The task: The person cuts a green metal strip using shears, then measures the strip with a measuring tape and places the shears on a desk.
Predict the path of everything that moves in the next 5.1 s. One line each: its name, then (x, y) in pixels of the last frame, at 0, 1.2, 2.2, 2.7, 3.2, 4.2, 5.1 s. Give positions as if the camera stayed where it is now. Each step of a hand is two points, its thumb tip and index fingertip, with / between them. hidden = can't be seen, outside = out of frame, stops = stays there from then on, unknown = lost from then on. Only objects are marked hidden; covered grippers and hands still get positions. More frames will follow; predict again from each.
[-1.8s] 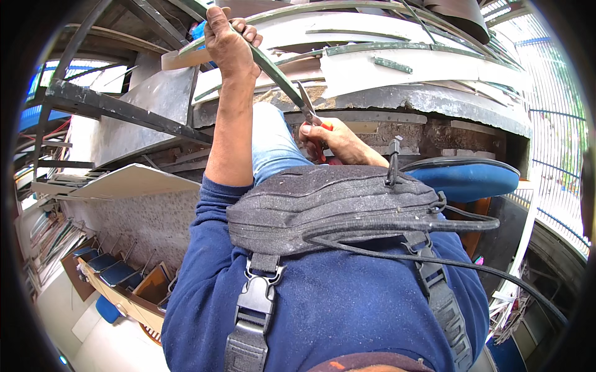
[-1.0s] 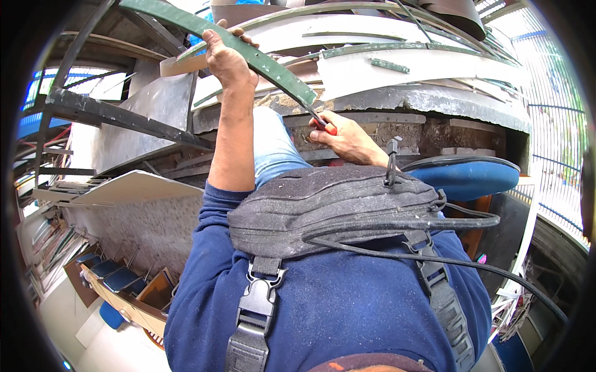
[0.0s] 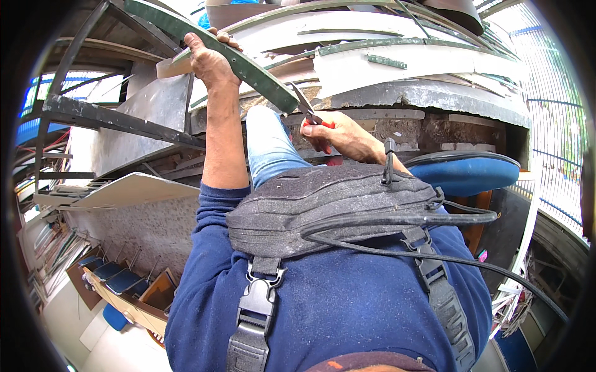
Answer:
long green metal strip: (216, 46) (209, 55) (218, 50) (214, 51) (210, 63) (219, 57) (300, 51)
red-handled metal shears: (313, 117) (314, 120) (308, 125) (318, 116) (320, 112) (312, 123) (402, 63)
left hand: (182, 39)/(216, 30) (173, 46)/(206, 40) (172, 37)/(210, 32) (169, 49)/(203, 30) (164, 68)/(191, 44) (180, 40)/(202, 32) (271, 70)/(269, 50)
right hand: (305, 130)/(312, 139) (310, 138)/(312, 132) (300, 138)/(308, 149) (313, 123)/(328, 124) (325, 121)/(331, 107) (303, 137)/(307, 148) (378, 61)/(371, 55)

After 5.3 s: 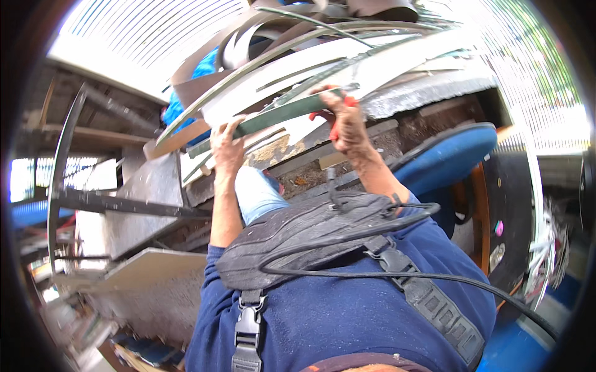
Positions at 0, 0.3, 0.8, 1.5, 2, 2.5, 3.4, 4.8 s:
long green metal strip: (261, 120) (245, 129) (229, 137) (225, 150) (219, 148) (218, 150) (216, 154) (215, 155)
red-handled metal shears: (341, 100) (350, 121) (349, 135) (315, 150) (291, 151) (285, 157) (279, 163) (280, 160)
left hand: (245, 136)/(239, 115) (242, 141)/(191, 142) (205, 151)/(188, 154) (213, 139)/(217, 141) (203, 140)/(212, 145) (203, 141)/(211, 148) (200, 145)/(207, 147) (202, 144)/(205, 138)
right hand: (328, 93)/(324, 89) (356, 100)/(350, 100) (349, 112)/(340, 112) (306, 165)/(305, 160) (294, 156)/(294, 141) (287, 162)/(290, 152) (279, 174)/(289, 168) (276, 172)/(285, 175)

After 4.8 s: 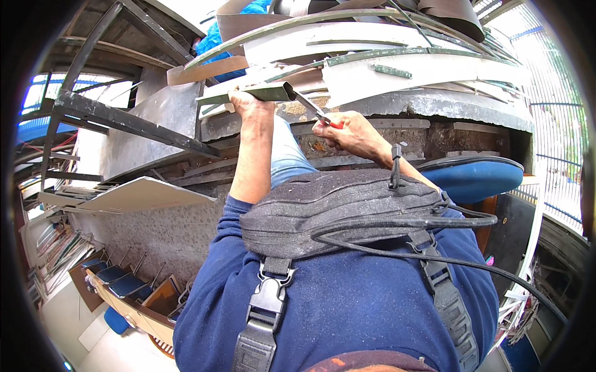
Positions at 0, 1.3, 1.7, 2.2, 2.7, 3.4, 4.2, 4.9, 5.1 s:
long green metal strip: (250, 94) (244, 83) (246, 79) (243, 65) (249, 69) (249, 67) (230, 57) (232, 50) (234, 48)
red-handled metal shears: (323, 118) (341, 103) (346, 96) (367, 96) (350, 107) (344, 111) (341, 106) (338, 118) (340, 123)
left hand: (239, 78)/(243, 73) (222, 70)/(233, 73) (230, 61)/(238, 66) (231, 46)/(240, 53) (236, 52)/(244, 61) (236, 53)/(247, 60) (222, 41)/(232, 45) (209, 36)/(233, 45) (213, 29)/(230, 42)
right hand: (317, 129)/(323, 136) (333, 115)/(338, 117) (346, 97)/(354, 91) (353, 93)/(357, 87) (353, 113)/(357, 99) (338, 116)/(346, 108) (332, 115)/(340, 129) (332, 130)/(337, 138) (336, 136)/(336, 149)

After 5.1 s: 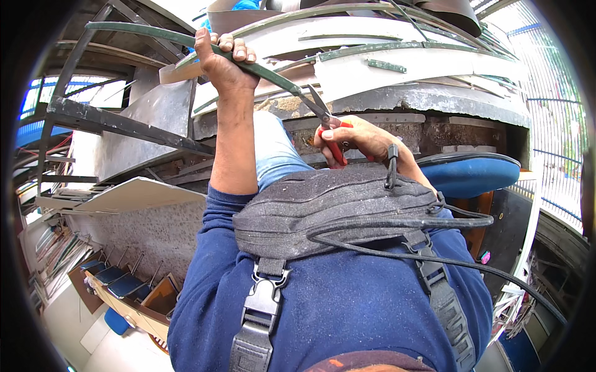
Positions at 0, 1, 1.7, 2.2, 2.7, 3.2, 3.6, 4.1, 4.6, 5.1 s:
long green metal strip: (218, 49) (226, 48) (236, 49) (238, 50) (236, 46) (237, 42) (236, 42) (234, 54) (242, 55) (239, 52)
red-handled metal shears: (328, 121) (332, 116) (317, 117) (317, 118) (319, 118) (320, 115) (319, 114) (320, 120) (315, 121) (316, 123)
left hand: (196, 31)/(213, 44) (210, 24)/(223, 39) (219, 36)/(237, 44) (218, 37)/(243, 44) (206, 39)/(237, 39) (210, 33)/(240, 34) (211, 32)/(241, 35) (204, 44)/(233, 37) (207, 40)/(238, 34) (205, 39)/(237, 31)
right hand: (323, 134)/(325, 147) (323, 132)/(328, 141) (311, 129)/(309, 134) (310, 130)/(312, 140) (309, 130)/(313, 142) (310, 127)/(315, 141) (309, 126)/(314, 141) (316, 131)/(327, 125) (309, 134)/(312, 140) (308, 135)/(314, 147)

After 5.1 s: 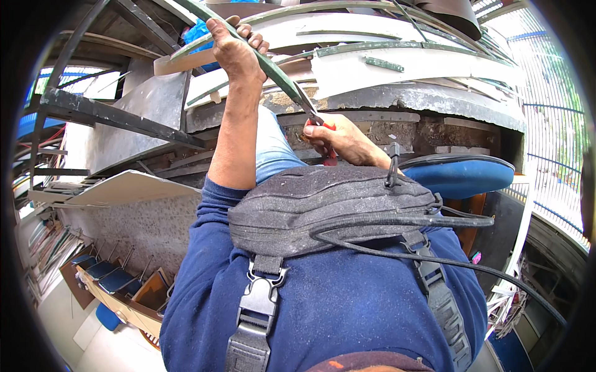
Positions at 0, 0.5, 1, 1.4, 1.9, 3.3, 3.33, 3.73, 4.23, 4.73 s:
long green metal strip: (240, 41) (237, 37) (232, 40) (232, 40) (232, 39) (224, 38) (224, 38) (224, 43) (229, 38) (237, 31)
left hand: (206, 26)/(240, 20) (193, 25)/(230, 14) (195, 32)/(224, 18) (193, 34)/(233, 23) (195, 30)/(237, 24) (192, 23)/(216, 23) (191, 23)/(216, 23) (182, 32)/(221, 25) (188, 23)/(226, 20) (191, 6)/(232, 7)
right hand: (306, 130)/(311, 142) (305, 126)/(309, 141) (313, 131)/(318, 124) (312, 125)/(307, 129) (307, 129)/(309, 140) (314, 130)/(319, 132) (315, 130)/(318, 134) (309, 134)/(308, 138) (305, 135)/(309, 141) (309, 130)/(304, 136)

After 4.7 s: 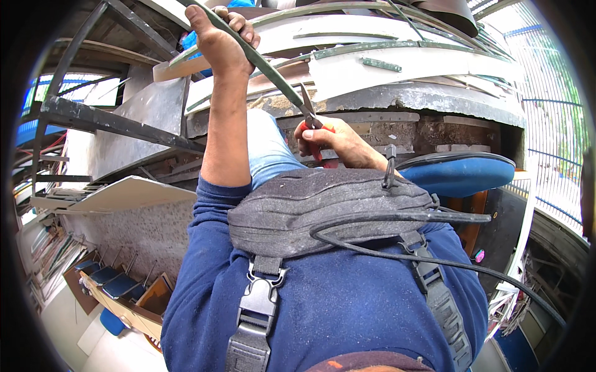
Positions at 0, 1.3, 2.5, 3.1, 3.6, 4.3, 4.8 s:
long green metal strip: (233, 37) (232, 39) (392, 114) (462, 202) (444, 216) (438, 221) (465, 227)
red-handled metal shears: (312, 121) (322, 123) (387, 272) (399, 283) (440, 276) (476, 268) (476, 268)
pink tape measure: (479, 255) (479, 255) (479, 255) (479, 255) (479, 255) (482, 239) (469, 267)
left hand: (186, 14)/(227, 14) (188, 26)/(227, 14) (389, 126)/(398, 130) (449, 216)/(453, 206) (444, 224)/(449, 207) (435, 234)/(436, 221) (460, 244)/(457, 239)
right hand: (306, 133)/(302, 139) (308, 134)/(316, 139) (373, 243)/(376, 235) (390, 264)/(399, 266) (430, 261)/(436, 265) (477, 237)/(484, 236) (475, 258)/(470, 250)

